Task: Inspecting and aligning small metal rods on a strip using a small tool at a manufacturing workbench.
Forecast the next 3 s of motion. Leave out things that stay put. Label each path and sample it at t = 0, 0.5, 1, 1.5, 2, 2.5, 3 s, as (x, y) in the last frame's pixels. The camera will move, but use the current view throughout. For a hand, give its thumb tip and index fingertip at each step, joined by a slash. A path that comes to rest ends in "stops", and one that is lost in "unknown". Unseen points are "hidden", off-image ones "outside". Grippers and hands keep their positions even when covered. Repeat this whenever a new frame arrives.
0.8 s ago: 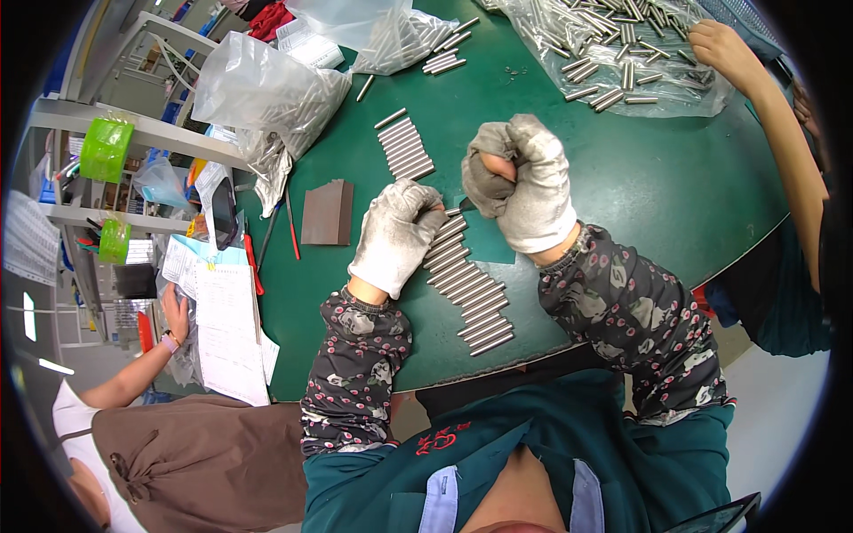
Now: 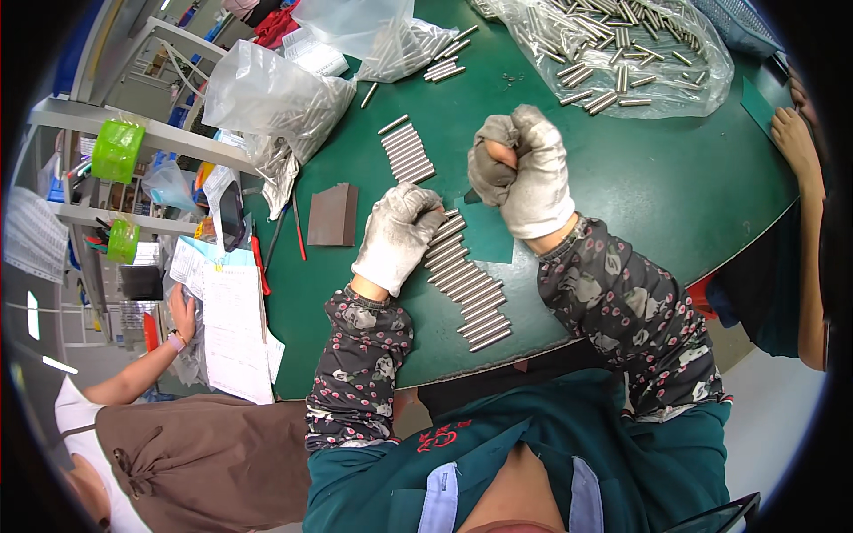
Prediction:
bunch of small metal rods: (467, 281) (467, 281) (467, 281) (470, 290) (472, 270) (463, 239) (456, 219)
left hand: (431, 215)/(431, 205) (424, 197)/(418, 186) (437, 215)/(436, 204) (470, 317)/(456, 207) (472, 314)/(469, 228) (454, 264)/(449, 197) (436, 239)/(436, 194)
right hand: (516, 111)/(501, 158) (492, 128)/(485, 180) (508, 113)/(504, 174) (506, 112)/(494, 153) (500, 107)/(496, 150) (510, 93)/(503, 146) (509, 90)/(504, 141)

